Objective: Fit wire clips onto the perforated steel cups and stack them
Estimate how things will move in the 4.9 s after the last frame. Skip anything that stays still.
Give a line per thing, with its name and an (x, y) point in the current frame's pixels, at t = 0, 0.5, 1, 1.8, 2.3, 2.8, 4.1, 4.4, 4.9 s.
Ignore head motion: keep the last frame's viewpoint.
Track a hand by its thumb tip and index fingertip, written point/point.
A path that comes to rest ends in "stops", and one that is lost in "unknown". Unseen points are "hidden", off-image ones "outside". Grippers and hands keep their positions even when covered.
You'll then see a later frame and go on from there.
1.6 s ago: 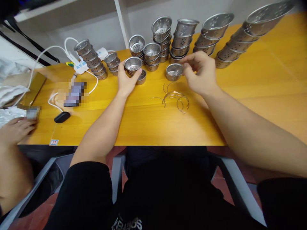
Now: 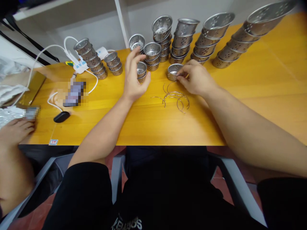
perforated steel cup: (175, 72) (157, 79) (156, 79) (156, 79) (155, 79) (155, 76) (164, 85) (164, 85) (159, 84)
curved wire clip: hidden hidden (172, 92) (170, 86) (175, 81) (174, 80) (164, 82) (165, 82) (161, 86)
left hand: (153, 74)/(145, 58) (164, 90)/(156, 65) unknown
right hand: (172, 76)/(173, 76) (165, 88)/(165, 71) (173, 94)/(169, 93) (174, 84)/(174, 86) (174, 77)/(175, 77) (171, 76)/(174, 74) (158, 77)/(161, 74) (158, 77)/(161, 74) (162, 88)/(168, 85)

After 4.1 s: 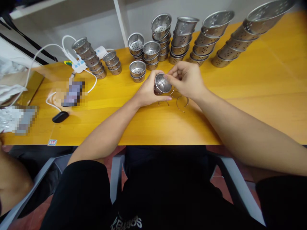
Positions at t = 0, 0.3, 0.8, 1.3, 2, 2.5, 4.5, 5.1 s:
perforated steel cup: (163, 84) (164, 84) (158, 83) (160, 82) (157, 79) (157, 80) (136, 62) (136, 62)
perforated steel cup: (110, 57) (110, 57) (110, 57) (110, 57) (110, 57) (110, 57) (112, 58) (115, 62)
perforated steel cup: (113, 65) (113, 65) (113, 65) (113, 65) (113, 65) (113, 65) (118, 65) (120, 69)
perforated steel cup: (116, 70) (116, 70) (116, 70) (116, 70) (116, 70) (116, 70) hidden (122, 75)
left hand: (169, 99)/(163, 73) (169, 100)/(165, 74) (164, 95)/(162, 75) (166, 94)/(162, 74) (164, 89)/(157, 69) (162, 89)/(157, 67) (130, 63)/(122, 52) (116, 60)/(112, 63)
right hand: (157, 77)/(160, 73) (157, 76)/(160, 74) (161, 87)/(167, 84) (161, 87)/(168, 83) (162, 80)/(164, 75) (165, 85)/(158, 84) (168, 78)/(168, 72) (167, 77)/(169, 73)

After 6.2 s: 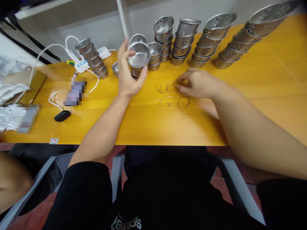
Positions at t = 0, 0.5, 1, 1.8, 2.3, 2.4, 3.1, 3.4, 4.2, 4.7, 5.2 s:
perforated steel cup: (139, 56) (158, 77) (157, 77) (158, 77) (158, 78) (158, 78) (158, 77) (157, 79) (154, 74) stops
curved wire clip: hidden (166, 97) (166, 97) (162, 93) (166, 91) (166, 91) (168, 89) (175, 82) (179, 77) (178, 77) (175, 68)
curved wire clip: (165, 102) (165, 102) (165, 102) (168, 100) (170, 99) (170, 99) (169, 103) stops
left hand: (166, 83)/(156, 47) (160, 86)/(155, 64) (162, 86)/(155, 68) (161, 86)/(156, 68) (161, 87)/(156, 69) (161, 88)/(157, 70) (161, 87)/(155, 69) (161, 88)/(155, 69) (158, 83)/(153, 64) (160, 89)/(155, 68) (163, 84)/(155, 68)
right hand: (177, 87)/(175, 84) (177, 89)/(174, 87) (175, 87)/(172, 88) (163, 94)/(160, 93) (170, 90)/(166, 92) (171, 91)/(167, 92) (174, 86)/(170, 87) (175, 83)/(172, 85) (169, 83)/(178, 76) (168, 73)/(176, 74) (168, 72)/(172, 72)

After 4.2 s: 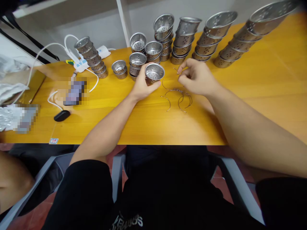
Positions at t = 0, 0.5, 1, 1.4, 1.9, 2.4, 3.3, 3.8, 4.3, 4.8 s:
perforated steel cup: (154, 73) (155, 78) (154, 76) (156, 77) (155, 77) (157, 77) (162, 82) (162, 83) (162, 82) (159, 79)
curved wire clip: (179, 76) (178, 76) (176, 67) (175, 67) (174, 69) (170, 72) (165, 80) (164, 84) (163, 84) (160, 81)
left hand: (158, 83)/(153, 63) (160, 88)/(155, 67) (163, 83)/(155, 67) (162, 87)/(155, 69) (163, 88)/(156, 68) (165, 87)/(158, 70) (172, 90)/(164, 76) (170, 94)/(165, 78) (170, 92)/(165, 77) (169, 86)/(161, 71)
right hand: (169, 83)/(178, 75) (168, 72)/(176, 73) (168, 71)/(172, 71) (168, 71)/(173, 71) (168, 71)/(172, 73) (165, 72)/(169, 75) (161, 76)/(165, 78) (166, 83)/(170, 83) (164, 85)/(169, 81) (161, 87)/(163, 84)

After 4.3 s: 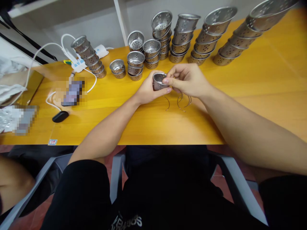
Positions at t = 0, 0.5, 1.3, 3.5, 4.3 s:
perforated steel cup: (161, 81) (158, 78) (139, 53) (136, 52) (136, 52)
left hand: (169, 91)/(164, 75) (168, 85)/(160, 70) (148, 65)/(131, 42) (123, 73)/(112, 65) (123, 64)/(113, 61)
right hand: (162, 84)/(168, 80) (160, 87)/(162, 83) (165, 78)/(167, 72) (168, 78)/(165, 77) (179, 85)/(180, 85)

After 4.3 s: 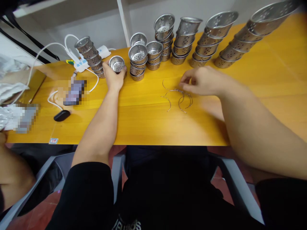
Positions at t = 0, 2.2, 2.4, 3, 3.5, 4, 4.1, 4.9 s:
perforated steel cup: (117, 65) (160, 79) (159, 78) (162, 81) (167, 84) (163, 84) (165, 85) (161, 80)
curved wire clip: (166, 86) (177, 78) (176, 76) (170, 77) (169, 79) (166, 86) (168, 85) (165, 80)
left hand: (126, 64)/(115, 61) (164, 90)/(160, 68) (166, 90)/(159, 72) (168, 93)/(161, 72) (173, 98)/(166, 74) (172, 93)/(166, 80) (174, 96)/(167, 80) (169, 90)/(161, 72)
right hand: (180, 86)/(182, 86) (168, 79)/(177, 78) (170, 75)/(174, 75) (162, 77)/(170, 76) (160, 78)/(170, 76) (169, 84)/(174, 82) (168, 82)/(174, 82) (163, 80)/(169, 77)

